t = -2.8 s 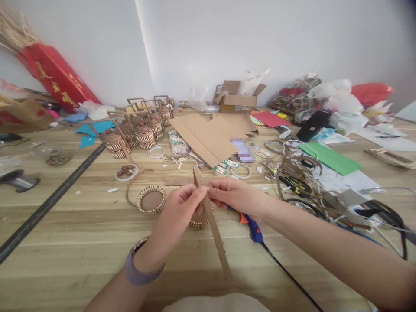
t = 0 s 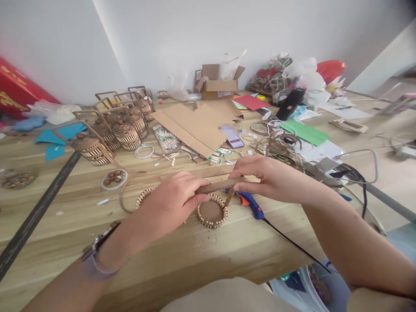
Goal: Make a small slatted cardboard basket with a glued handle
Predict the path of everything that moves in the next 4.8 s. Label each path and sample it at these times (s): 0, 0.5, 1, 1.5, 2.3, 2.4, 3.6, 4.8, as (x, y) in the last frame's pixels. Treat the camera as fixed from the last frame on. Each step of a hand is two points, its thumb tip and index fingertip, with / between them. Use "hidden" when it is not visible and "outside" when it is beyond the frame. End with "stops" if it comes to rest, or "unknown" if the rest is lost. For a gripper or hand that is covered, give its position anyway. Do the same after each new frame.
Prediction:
brown cardboard strip: (218, 185) (224, 187) (227, 186) (233, 180) (233, 184) (234, 183) (230, 172) (231, 175)
black-handled scissors: hidden hidden hidden hidden (277, 183) (277, 183) (285, 201) (274, 196)
left hand: (209, 191)/(214, 186) (209, 193)/(213, 183) (240, 179)/(223, 203) (235, 177)/(233, 197) (231, 179)/(224, 200) (231, 180)/(223, 201) (227, 170)/(230, 186) (229, 172)/(225, 187)
right hand: (232, 186)/(230, 188) (236, 185)/(233, 188) (235, 185)/(232, 189) (236, 185)/(233, 190) (286, 188)/(280, 187) (287, 188)/(280, 187) (299, 195)/(265, 204) (267, 188)/(267, 207)

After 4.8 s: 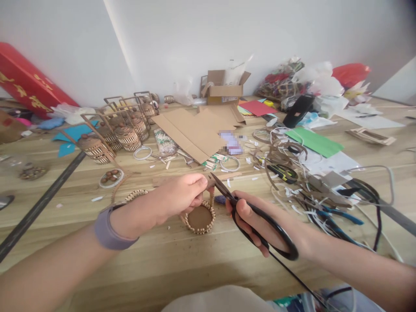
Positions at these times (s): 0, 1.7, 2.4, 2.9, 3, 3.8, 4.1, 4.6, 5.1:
brown cardboard strip: (209, 184) (205, 190) (208, 198) (205, 196) (204, 193) (208, 187) (208, 187) (206, 190) (208, 198)
black-handled scissors: (244, 210) hidden (247, 215) (243, 214) (242, 210) (237, 209) (238, 209) (243, 210) (243, 219)
left hand: (208, 180)/(201, 195) (205, 187)/(201, 203) (211, 197)/(205, 214) (210, 193)/(204, 212) (206, 189)/(202, 208) (212, 185)/(213, 205) (212, 185)/(213, 203) (209, 191)/(208, 208) (208, 197)/(205, 213)

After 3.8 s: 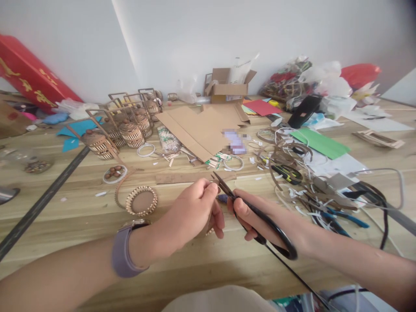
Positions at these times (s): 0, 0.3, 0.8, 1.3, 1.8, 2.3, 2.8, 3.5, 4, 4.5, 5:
brown cardboard strip: (214, 185) (214, 185) (212, 188) (214, 196) (212, 197) (213, 197) (213, 196) (210, 197) (191, 208) (188, 210) (197, 203)
black-handled scissors: (246, 208) (247, 208) (251, 209) (251, 217) (251, 216) (254, 215) (252, 213) (267, 195) (275, 198) (283, 201) (283, 201)
left hand: (218, 183)/(218, 203) (218, 183)/(219, 202) (215, 189)/(214, 206) (214, 195)/(211, 211) (213, 195)/(209, 211) (214, 196)/(211, 212) (215, 195)/(210, 209) (213, 194)/(209, 209) (218, 200)/(212, 210) (217, 200)/(211, 201) (184, 209)/(189, 208)
right hand: (232, 202)/(233, 217) (232, 202)/(230, 221) (235, 205)/(243, 220) (236, 216)/(237, 228) (234, 219)/(238, 229) (244, 215)/(243, 229) (245, 219)/(243, 227) (248, 199)/(260, 201) unknown

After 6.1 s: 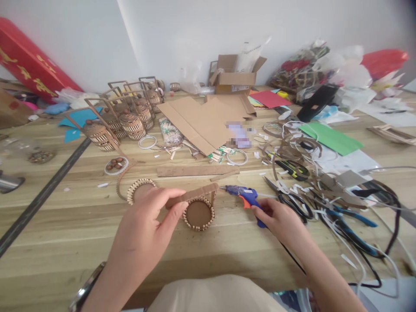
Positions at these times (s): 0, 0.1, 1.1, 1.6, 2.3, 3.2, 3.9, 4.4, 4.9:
blue hot glue gun: (248, 198) (251, 195) (291, 182) (284, 178) hidden hidden hidden hidden hidden
right hand: (252, 206)/(255, 211) (255, 205)/(259, 210) (282, 191)/(275, 195) (278, 195)/(270, 196) (269, 190)/(268, 208) (261, 187)/(273, 207) (261, 189)/(280, 208) (263, 191)/(288, 207) (263, 193)/(289, 206)

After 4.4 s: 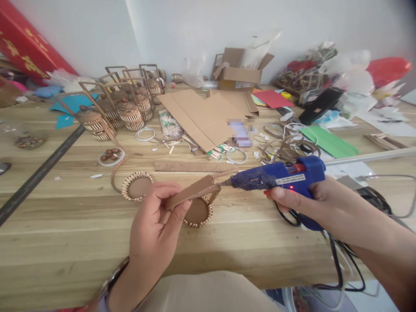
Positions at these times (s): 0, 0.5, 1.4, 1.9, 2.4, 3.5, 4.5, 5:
brown cardboard strip: (191, 192) (188, 193) (185, 194) (184, 196) (188, 189) (190, 185) stops
blue hot glue gun: (288, 180) (293, 183) (295, 184) (291, 182) (276, 175) (239, 181) stops
left hand: (184, 198)/(182, 195) (183, 200)/(180, 198) (182, 201)/(178, 198) (181, 202)/(177, 200) (182, 202)/(171, 192) stops
right hand: (268, 192)/(290, 210) (268, 195)/(292, 209) (266, 199)/(299, 215) (264, 194)/(268, 196) (251, 191)/(262, 203) (215, 195)/(214, 197) (216, 199)/(219, 202) (215, 196)/(217, 201)

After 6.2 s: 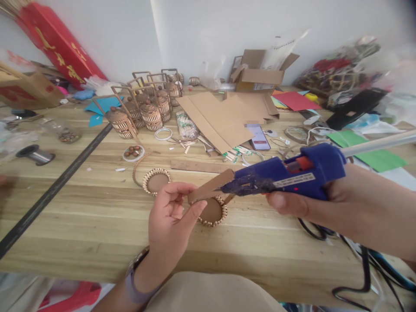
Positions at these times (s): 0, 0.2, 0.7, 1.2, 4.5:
blue hot glue gun: (291, 179) (280, 181) (272, 179) (272, 181) (273, 187)
right hand: (257, 193)/(268, 207) (255, 194)/(248, 201) (250, 196)/(247, 203) (247, 196)/(233, 195) (251, 202)/(255, 203)

